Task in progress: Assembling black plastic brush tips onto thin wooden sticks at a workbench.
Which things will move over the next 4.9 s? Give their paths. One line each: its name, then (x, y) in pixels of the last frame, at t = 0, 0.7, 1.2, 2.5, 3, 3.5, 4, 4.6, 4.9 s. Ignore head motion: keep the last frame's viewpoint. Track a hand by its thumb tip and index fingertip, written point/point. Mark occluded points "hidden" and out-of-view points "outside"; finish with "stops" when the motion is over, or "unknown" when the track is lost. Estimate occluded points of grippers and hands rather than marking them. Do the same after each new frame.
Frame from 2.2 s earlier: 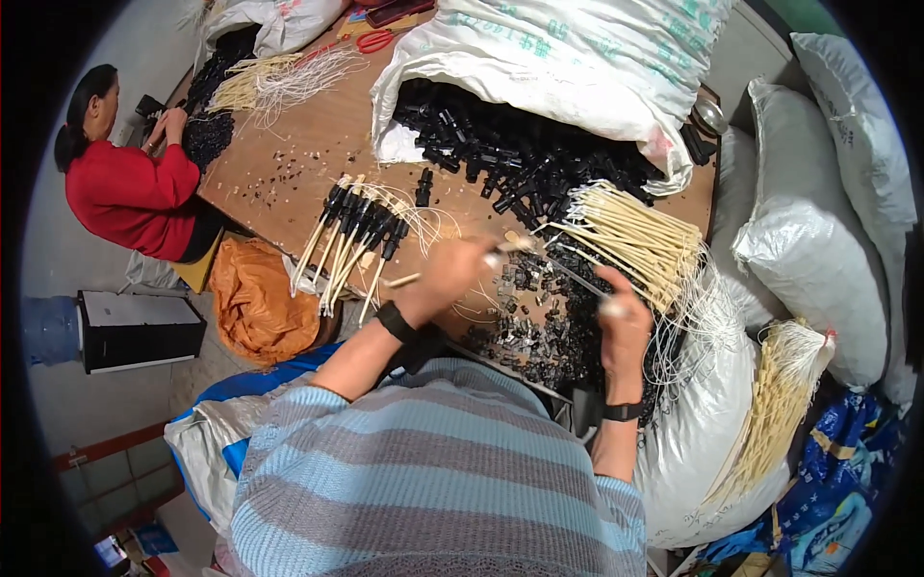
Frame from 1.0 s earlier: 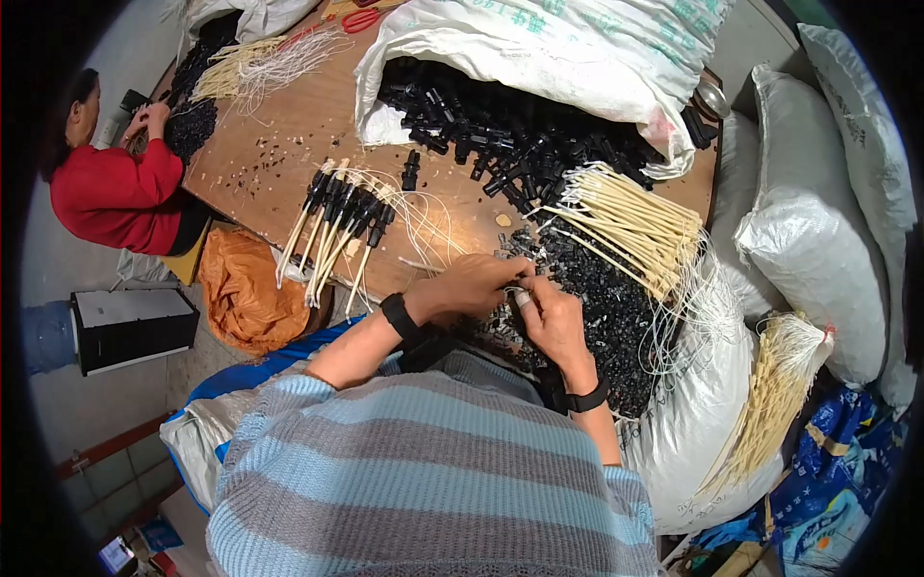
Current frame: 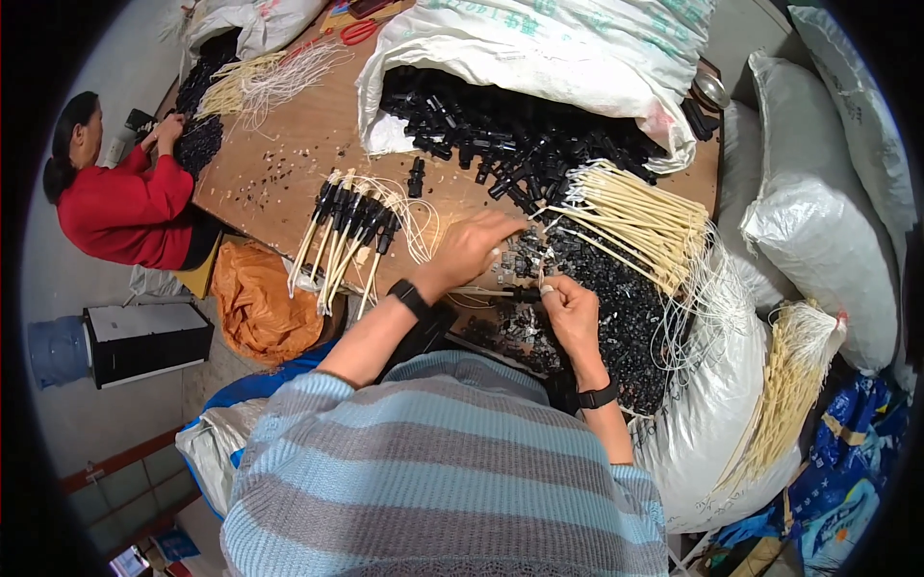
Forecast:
thin pale stick with string: (498, 293) (511, 291) (497, 265) (453, 243) hidden hidden hidden hidden hidden
black plastic tip: (527, 294) (537, 283) (521, 267) (453, 243) hidden hidden hidden hidden hidden
thin pale stick with string: (602, 250) (602, 250) (602, 250) (602, 250) (597, 242) (567, 242) (537, 274) (483, 248) (499, 264)
black plastic tip: hidden hidden hidden hidden hidden (496, 218) (520, 268) (499, 239) (508, 260)
left hand: (496, 236)/(514, 227) (527, 274)/(538, 265) (517, 259)/(525, 257) (442, 245)/(448, 234) (495, 206)/(510, 185) (477, 212)/(498, 200) (515, 256)/(524, 246) (504, 258)/(509, 245) (498, 272)/(515, 254)
right hand: (545, 293)/(540, 286) (549, 278)/(549, 274) (531, 294)/(539, 281) (526, 269)/(528, 262) (622, 258)/(627, 254) (590, 274)/(589, 257) (553, 298)/(549, 275) (556, 298)/(563, 294) (536, 288)/(537, 281)

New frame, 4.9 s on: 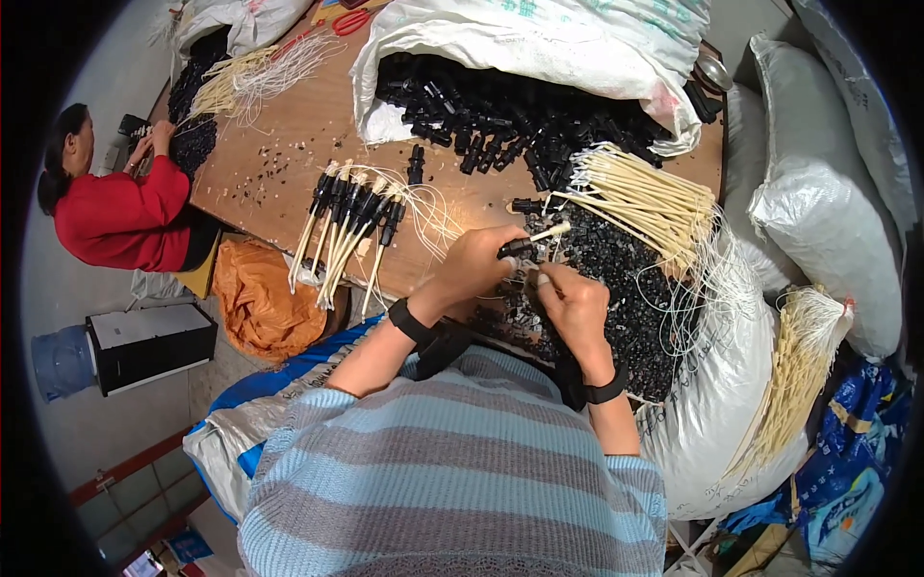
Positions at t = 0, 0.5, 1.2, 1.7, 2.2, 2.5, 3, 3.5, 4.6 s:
thin pale stick with string: (505, 251) (471, 261) (479, 280) (494, 292) (489, 286) (487, 281) (482, 274) (471, 276) hidden
black plastic tip: (514, 247) (524, 263) (512, 283) (528, 293) (527, 283) (527, 275) (526, 263) (530, 274) hidden
left hand: (504, 259)/(520, 240) (500, 269)/(530, 248) (509, 277)/(519, 276) (473, 253)/(490, 238) (530, 267)/(532, 259) (531, 264)/(539, 244) (522, 258)/(535, 238) (522, 279)/(534, 264) (512, 214)/(530, 177)
right hand: (544, 275)/(545, 267) (542, 273)/(541, 261) (527, 289)/(522, 278) (545, 288)/(540, 286) (541, 277)/(536, 279) (542, 268)/(535, 263) (546, 272)/(543, 267) (546, 284)/(544, 269) (634, 250)/(639, 245)

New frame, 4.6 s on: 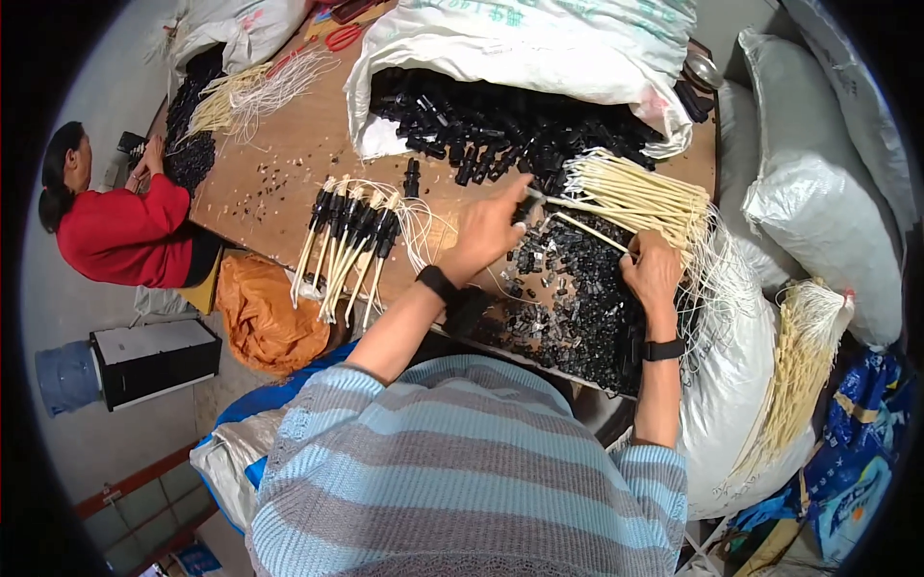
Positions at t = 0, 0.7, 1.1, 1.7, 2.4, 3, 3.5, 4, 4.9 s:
thin pale stick with string: (595, 234) (531, 267) (525, 274) (474, 248) (487, 266) (489, 284) (480, 300) hidden hidden
black plastic tip: (523, 209) (491, 244) (490, 243) (487, 240) (514, 266) (510, 283) (512, 295) (512, 288) (523, 282)
left hand: (509, 223)/(525, 185) (484, 236)/(497, 231) (531, 288)/(548, 268) (500, 259)/(504, 238) (493, 274)/(517, 254) (511, 289)/(531, 265) (493, 274)/(507, 263) (507, 296)/(521, 264) (534, 274)/(550, 264)
right hand: (632, 253)/(637, 248) (567, 294)/(564, 278) (570, 283)/(567, 240) (637, 279)/(628, 280) (545, 282)/(545, 273) (537, 293)/(536, 276) (527, 294)/(525, 287) (528, 298)/(527, 287) (549, 280)/(545, 280)

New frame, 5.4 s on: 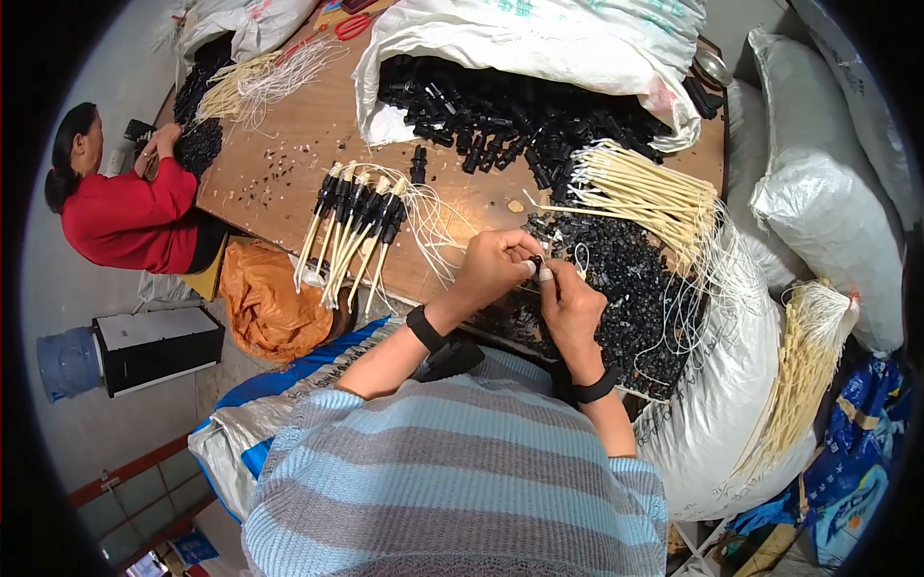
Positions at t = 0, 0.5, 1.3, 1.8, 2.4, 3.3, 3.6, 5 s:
thin pale stick with string: (498, 284) (501, 272) (379, 228) hidden hidden hidden hidden hidden
black plastic tip: (533, 268) (544, 278) (399, 205) hidden hidden hidden hidden hidden
bunch of assembled sticks with black tips: (357, 218) (357, 218) (357, 218) (386, 221) (368, 222) hidden hidden hidden
left hand: (528, 265)/(537, 254) (529, 280)/(550, 263) (399, 214)/(398, 197) (339, 210)/(319, 172) (344, 203)/(350, 165) (430, 224)/(446, 211) (409, 255)/(425, 235) (516, 176)/(533, 147)
right hand: (546, 269)/(549, 263) (582, 277)/(572, 264) (561, 221)/(563, 219) (403, 254)/(440, 208) (378, 242)/(406, 188) unknown

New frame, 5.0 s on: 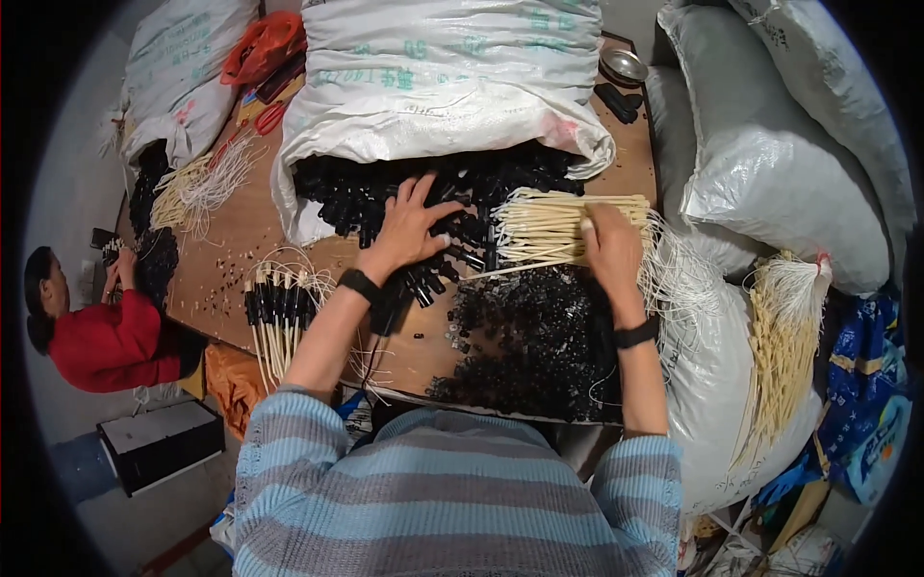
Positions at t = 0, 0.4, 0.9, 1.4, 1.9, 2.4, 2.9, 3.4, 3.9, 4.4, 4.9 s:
bundle of pale sticks with strings: (570, 228) (567, 243) (568, 267) stops
thin pale stick with string: (517, 268) (517, 268) (536, 282) (515, 269) (516, 275) (523, 283) (488, 310) (489, 340) (439, 303) (451, 310) (468, 320)
black plastic tip: hidden hidden (476, 289) (470, 300) (468, 308) (447, 281) (421, 289) (450, 328) (428, 313) (444, 315) (459, 327)
left hand: (445, 242)/(455, 209) (504, 303)/(530, 293) (468, 295)/(495, 276) (389, 332)/(398, 308) (455, 324)/(476, 315) (444, 292)/(448, 264) (419, 299)/(430, 280) (439, 319)/(450, 312) (430, 323)/(426, 313) (452, 327)/(452, 319) (454, 343)/(467, 317)
right hand: (586, 221)/(589, 206) (586, 226)/(602, 230) (576, 304)/(575, 293) (558, 300)/(562, 293) (543, 315)/(543, 299) (552, 327)/(549, 323) (530, 352)/(529, 343) (507, 363)/(507, 351) (537, 333)/(538, 343) (472, 359)/(475, 345) (484, 354)/(485, 345)

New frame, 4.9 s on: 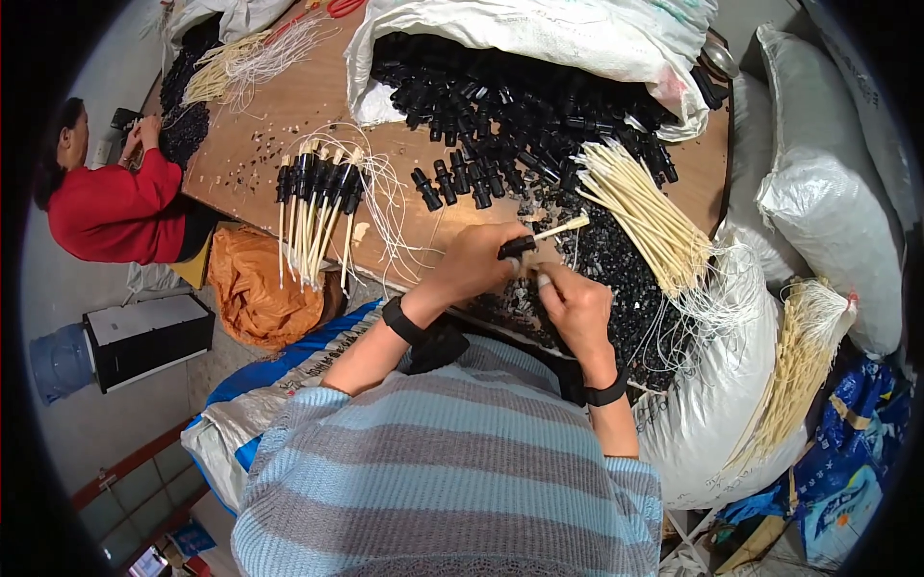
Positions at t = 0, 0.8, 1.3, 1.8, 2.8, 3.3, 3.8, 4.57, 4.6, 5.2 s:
thin pale stick with string: (520, 244) (480, 269) (490, 274) (499, 278) (495, 240) (498, 257) (466, 244) (333, 211) (333, 211) hidden
black plastic tip: (515, 247) (513, 272) (522, 277) (529, 281) (522, 245) (525, 252) (527, 258) (351, 176) (351, 176) hidden
black plastic tip: (426, 189) (426, 189) (426, 189) (426, 189) (426, 189) (426, 189) (426, 189) (426, 189) (426, 189) (462, 201)
left hand: (508, 262)/(528, 238) (505, 284)/(530, 255) (501, 276)/(513, 269) (475, 244)/(493, 231) (515, 239)/(525, 232) (525, 282)/(556, 258) (505, 260)/(530, 246) (357, 178)/(354, 148) (379, 184)/(385, 152) (452, 206)/(464, 184)
right hand: (541, 278)/(543, 270) (530, 279)/(528, 264) (525, 283)/(518, 271) (548, 274)/(544, 275) (539, 273)/(549, 261) (567, 281)/(567, 258) (551, 275)/(548, 253) (565, 251)/(567, 240) (577, 249)/(580, 238) (603, 263)/(605, 257)

